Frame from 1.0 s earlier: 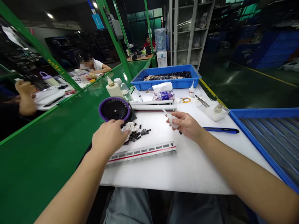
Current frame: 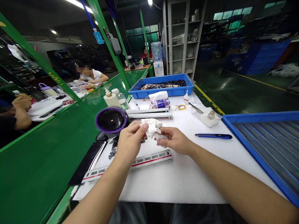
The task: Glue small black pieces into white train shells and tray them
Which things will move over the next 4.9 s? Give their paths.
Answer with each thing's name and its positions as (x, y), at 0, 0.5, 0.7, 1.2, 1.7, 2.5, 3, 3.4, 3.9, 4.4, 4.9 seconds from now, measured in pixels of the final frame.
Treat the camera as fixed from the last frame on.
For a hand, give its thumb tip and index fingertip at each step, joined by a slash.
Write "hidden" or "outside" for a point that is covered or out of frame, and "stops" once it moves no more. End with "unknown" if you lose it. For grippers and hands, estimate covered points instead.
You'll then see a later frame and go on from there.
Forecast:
white train shell with red stripe: (131, 165) (131, 165) (131, 165) (131, 165) (131, 165) (131, 165) (124, 167) (121, 163) (120, 161) stops
small white glue bottle with long nozzle: (161, 139) (161, 137) (163, 135) (167, 131) (172, 126) (221, 95) (199, 106) (194, 106) (184, 126) (173, 130) (173, 129)
crumpled white tissue: (151, 128) (153, 120) (152, 117) (150, 110) (152, 90) (186, 112) (179, 112) stops
left hand: (149, 125)/(149, 132) (148, 117)/(148, 126) unknown
right hand: (157, 142)/(153, 136) (158, 137)/(153, 132) (161, 135)/(156, 129) (167, 130)/(161, 124) (172, 125)/(166, 119) (225, 91)/(220, 87) (203, 102)/(201, 108) (197, 102)/(198, 106) (175, 123)/(176, 131) (166, 129)/(170, 137) (166, 128)/(172, 137)

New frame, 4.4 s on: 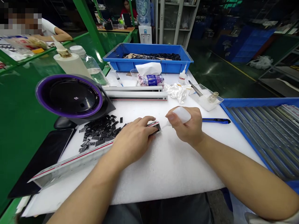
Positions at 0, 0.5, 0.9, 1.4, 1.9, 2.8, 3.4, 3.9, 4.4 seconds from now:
small white glue bottle with long nozzle: (179, 116) (179, 114) (179, 114) (179, 113) (180, 113) (183, 111) (188, 90) (171, 104) (171, 105)
right hand: (167, 114)/(171, 125) (167, 112)/(172, 124) (167, 113)/(174, 125) (167, 112)/(176, 125) (168, 111)/(180, 124) (171, 110)/(178, 123) (184, 90)/(181, 85) (172, 108)/(170, 101) unknown

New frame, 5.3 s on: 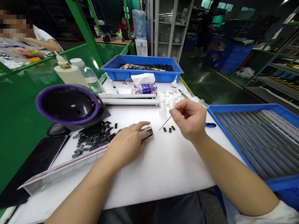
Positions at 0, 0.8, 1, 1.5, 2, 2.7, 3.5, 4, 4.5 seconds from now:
white train shell with red stripe: (90, 160) (90, 159) (90, 159) (89, 159) (91, 160) (91, 159) (114, 157) (95, 168) (98, 173)
thin metal needle: (166, 121) (166, 118) (211, 91) (204, 96) hidden hidden hidden hidden hidden
small black plastic piece: (164, 129) (164, 129) (164, 129) (164, 129) (164, 129) (164, 130) (170, 108) (97, 167) hidden
left hand: (146, 138)/(151, 137) (146, 138)/(151, 137) (145, 137)/(151, 137) (147, 137)/(150, 137) (147, 136)/(151, 134) (149, 135)/(152, 133) (131, 176)/(144, 159) (59, 199)/(52, 174) (54, 203)/(14, 192)
right hand: (171, 111)/(175, 116) (175, 108)/(177, 112) (227, 81)/(226, 88) (210, 91)/(211, 93) (172, 125)/(167, 124) (168, 129)/(166, 131) (175, 109)/(172, 110) (100, 171)/(97, 171) (58, 199)/(54, 204)

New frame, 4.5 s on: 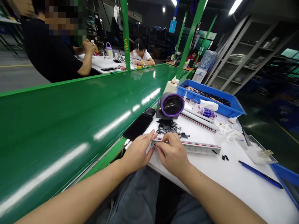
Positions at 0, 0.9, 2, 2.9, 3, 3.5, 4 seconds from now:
small white glue bottle with long nozzle: (221, 138) (245, 137) (187, 123) (172, 140) stops
left hand: (153, 147)/(156, 131) (152, 148)/(154, 143) (159, 149)/(153, 146) stops
right hand: (161, 147)/(156, 147) (241, 135)/(247, 125) (188, 120)/(181, 124) (165, 137)/(165, 145) stops

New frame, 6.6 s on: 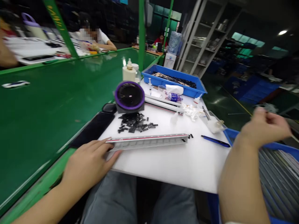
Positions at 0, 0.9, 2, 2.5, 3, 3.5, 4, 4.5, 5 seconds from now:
white train shell with red stripe: (149, 142) (149, 145) hidden (151, 143) (148, 139) (149, 139) (141, 98) (137, 122) (133, 143)
thin metal needle: (239, 114) hidden (228, 119) hidden hidden hidden hidden hidden hidden
right hand: (256, 112)/(258, 117) (125, 149)/(127, 152) (238, 114)/(236, 118) (183, 137)/(180, 128) (177, 140)/(173, 131) (176, 140)/(173, 132) (184, 133)/(182, 124) (193, 130)/(189, 128) (193, 137)/(190, 137)

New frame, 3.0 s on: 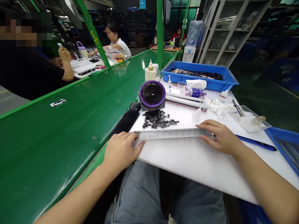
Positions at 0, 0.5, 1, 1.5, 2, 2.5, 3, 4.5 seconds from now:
white train shell with red stripe: (171, 134) (171, 133) (164, 94) (160, 117) (157, 136) (155, 136) stops
small white glue bottle with long nozzle: (197, 115) (197, 115) (197, 115) (197, 115) (197, 115) (197, 115) (197, 115) (231, 112)
small black plastic piece: (215, 132) (215, 132) (215, 132) (215, 132) (218, 130) (199, 131) (194, 130) (195, 129)
left hand: (143, 142)/(137, 140) (143, 141)/(137, 139) (166, 124)/(152, 108) unknown
right hand: (201, 137)/(195, 127) (199, 136)/(196, 127) (210, 129)/(207, 119) (220, 127)/(216, 124) (220, 135)/(216, 134) (201, 133)/(198, 136) (207, 129)/(201, 129) (235, 113)/(230, 108)

